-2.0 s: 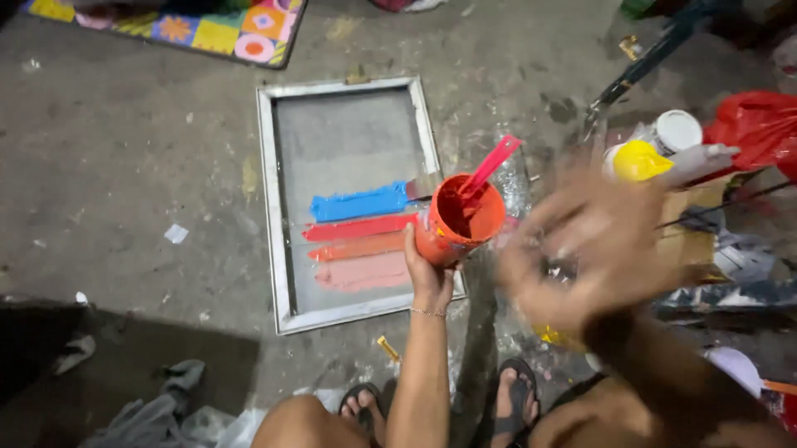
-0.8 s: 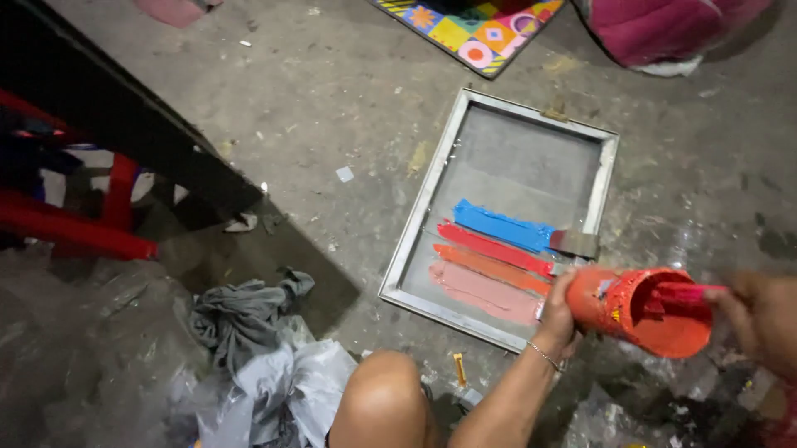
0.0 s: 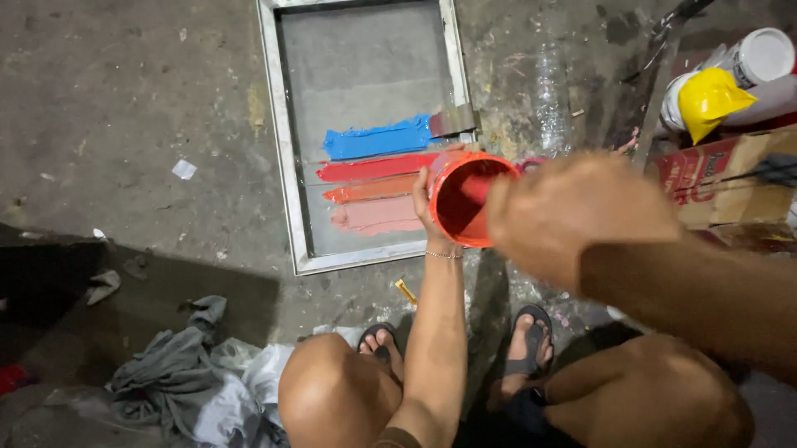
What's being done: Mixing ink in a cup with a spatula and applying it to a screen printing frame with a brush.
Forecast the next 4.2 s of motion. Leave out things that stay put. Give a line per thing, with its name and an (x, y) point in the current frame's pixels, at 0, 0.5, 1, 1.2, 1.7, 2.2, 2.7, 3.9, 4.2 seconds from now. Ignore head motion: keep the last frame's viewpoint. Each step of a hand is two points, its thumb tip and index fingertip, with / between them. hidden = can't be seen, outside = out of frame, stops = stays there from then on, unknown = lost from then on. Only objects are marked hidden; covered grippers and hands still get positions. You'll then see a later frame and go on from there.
orange ink cup: (471, 197) (475, 196) (473, 203) (469, 206) (470, 202) (466, 210) (462, 199) (469, 158) (472, 161)
pink plastic spatula: (479, 189) (496, 170) (483, 222) (462, 228) (486, 225) (502, 222) (502, 227) (487, 199) (495, 205)
left hand: (427, 166)/(462, 147) (425, 170)/(457, 151) (423, 176)/(454, 156) (422, 177)/(454, 156) (430, 179)/(457, 150) (408, 195)/(420, 149) (395, 192)/(409, 149) (406, 177)/(419, 152) (408, 179)/(412, 158)
right hand: (527, 210)/(567, 214) (533, 209)/(558, 185) (524, 237)/(555, 232) (519, 239)/(545, 235) (541, 199)/(550, 240) (534, 232)/(568, 263) (555, 243)/(592, 273) (572, 242)/(576, 276) (579, 251)/(599, 289)

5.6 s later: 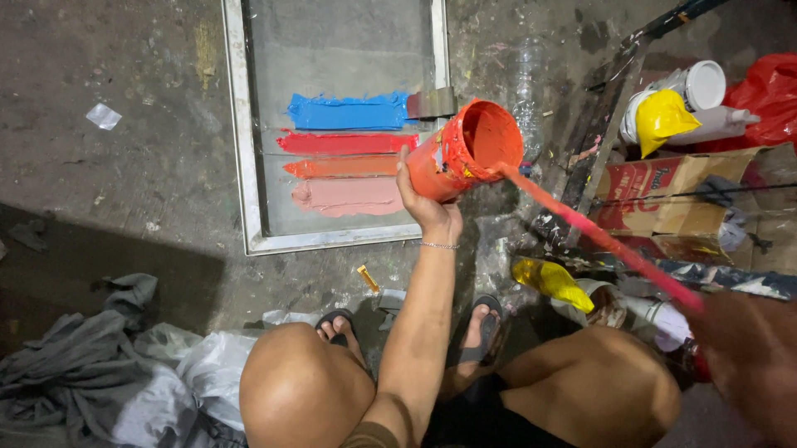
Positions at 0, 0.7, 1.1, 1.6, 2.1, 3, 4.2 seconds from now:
orange ink cup: (466, 152) (474, 157) (481, 170) (491, 212) (484, 203) (471, 201) (471, 198)
pink plastic spatula: (598, 236) (568, 240) (607, 263) (592, 272) (544, 295) (518, 187) (519, 181)
left hand: (401, 166)/(405, 146) (407, 170)/(398, 148) (412, 160)/(418, 132) (437, 167)/(447, 119) (430, 162)/(447, 125) (432, 168)/(458, 136) (428, 166)/(450, 129)
right hand: (698, 336)/(702, 348) (610, 292)/(641, 330) (703, 305)/(739, 366) (655, 311)/(681, 342) (604, 330)/(622, 366) (547, 221)/(575, 237) (560, 223)/(570, 228)

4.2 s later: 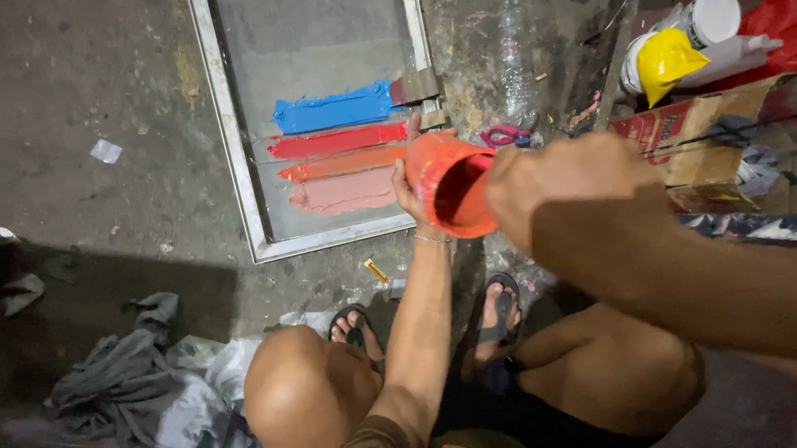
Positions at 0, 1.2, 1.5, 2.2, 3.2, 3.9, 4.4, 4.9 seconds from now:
orange ink cup: (453, 184) (453, 178) (455, 182) (474, 182) (550, 183) (248, 213) (181, 319) (195, 322)
pink plastic spatula: (483, 163) (464, 179) (460, 221) (489, 203) (607, 163) (305, 183) (179, 284) (192, 297)
left hand: (404, 158)/(423, 117) (403, 155)/(418, 113) (398, 155)/(411, 112) (411, 155)/(424, 115) (478, 131)/(505, 114) (156, 184)/(232, 161) (173, 297)/(185, 267) (198, 294)/(201, 267)
right hand: (528, 201)/(542, 204) (542, 228)/(547, 215) (522, 243)/(527, 234) (590, 251)/(554, 217) (639, 177)/(614, 189) (306, 80)/(370, 159) (449, 141)/(453, 141) (438, 149)/(442, 150)

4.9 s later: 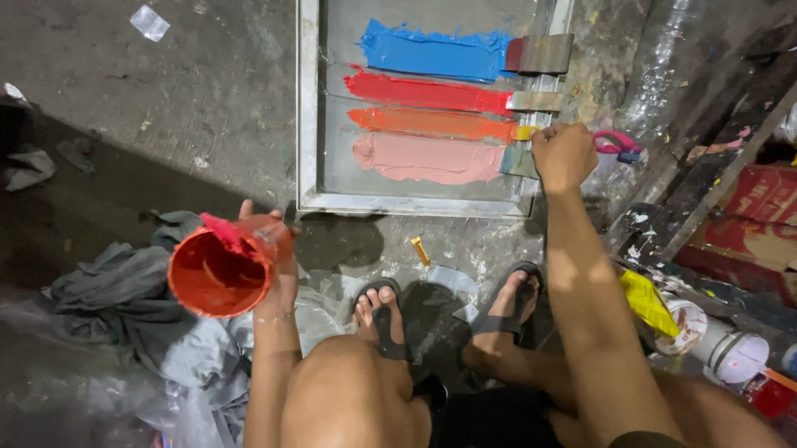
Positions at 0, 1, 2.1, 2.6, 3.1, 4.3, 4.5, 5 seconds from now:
orange ink cup: (228, 265) (244, 220) hidden (286, 251) (263, 248) (252, 265) (252, 264) (268, 252)
pink plastic spatula: (229, 235) (240, 184) hidden (305, 225) (267, 218) (245, 231) (243, 229) (273, 220)
small yellow ink brush: (527, 133) (539, 166) (586, 237) (726, 188) (775, 194) (429, 235) (414, 247) (431, 191)
left hand: (237, 235)/(243, 202) (231, 226)/(236, 188) unknown
right hand: (541, 137)/(543, 139) (548, 174)/(559, 160) (596, 250)/(592, 240) (718, 199)/(690, 212) (755, 209)/(732, 198) (475, 205)/(450, 222) (450, 215)/(425, 236) (444, 193)/(440, 179)

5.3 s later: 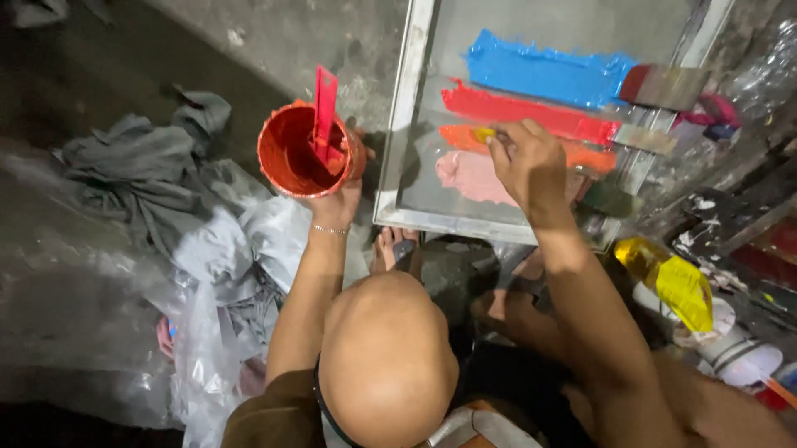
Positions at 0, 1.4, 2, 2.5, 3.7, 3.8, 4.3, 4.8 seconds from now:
orange ink cup: (310, 151) (334, 164) (322, 152) (382, 73) (393, 72) (383, 76) (349, 116) (339, 118)
pink plastic spatula: (325, 115) (353, 132) (345, 119) (428, 8) (444, 11) (427, 16) (377, 67) (366, 70)
small yellow ink brush: (486, 134) (446, 132) (450, 139) (423, 108) (521, 98) (533, 108) (498, 136) (485, 138)
left hand: (297, 143)/(329, 127) (313, 150)/(348, 129) (347, 106)/(381, 101) (310, 81)/(340, 47) (318, 81)/(336, 59) (313, 82)/(334, 60) (300, 126)/(325, 113) (281, 116)/(309, 104)
right hand: (491, 147)/(493, 135) (445, 138)/(450, 137) (466, 147)/(470, 136) (452, 140)/(446, 126) (541, 123)/(544, 112) (551, 131)/(552, 121) (500, 146)/(504, 143) (487, 149)/(493, 156)

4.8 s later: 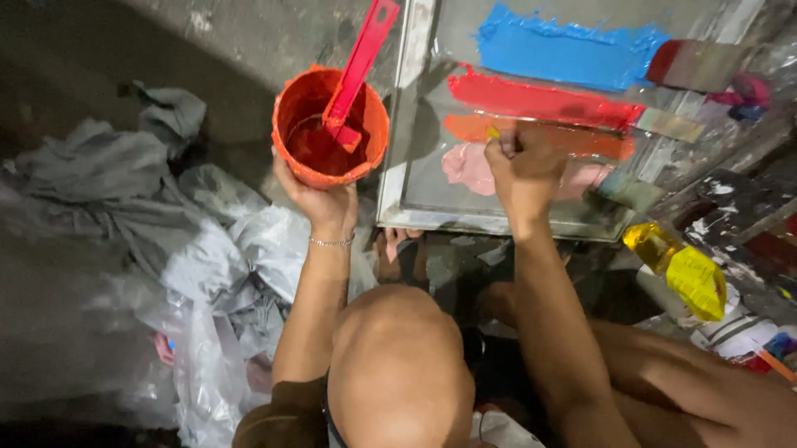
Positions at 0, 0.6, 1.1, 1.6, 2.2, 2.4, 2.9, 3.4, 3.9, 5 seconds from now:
orange ink cup: (330, 127) (335, 129) (335, 132) (338, 133) (334, 127) (338, 132) (338, 137) (344, 141) (335, 141) (336, 150)
pink plastic spatula: (359, 68) (366, 73) (363, 74) (369, 75) (365, 61) (374, 68) (371, 76) (376, 80) (365, 79) (367, 89)
small yellow ink brush: (493, 132) (485, 132) (461, 124) (474, 127) (590, 134) (641, 148) (625, 145) (596, 142) (603, 141) (515, 126)
left hand: (263, 131)/(295, 111) (268, 142)/(295, 122) (268, 146)/(294, 128) (266, 148)/(296, 125) (276, 140)/(293, 115) (286, 133)/(300, 106) (280, 139)/(297, 108) (281, 146)/(299, 109) (274, 151)/(292, 116) (263, 159)/(289, 128)
right hand: (496, 144)/(503, 153) (490, 148)/(493, 149) (472, 132)/(479, 124) (488, 135)/(490, 135) (604, 142)/(607, 136) (651, 155)/(660, 151) (622, 154)/(628, 152) (598, 147)/(602, 146) (613, 143)/(617, 139) (521, 130)/(523, 126)

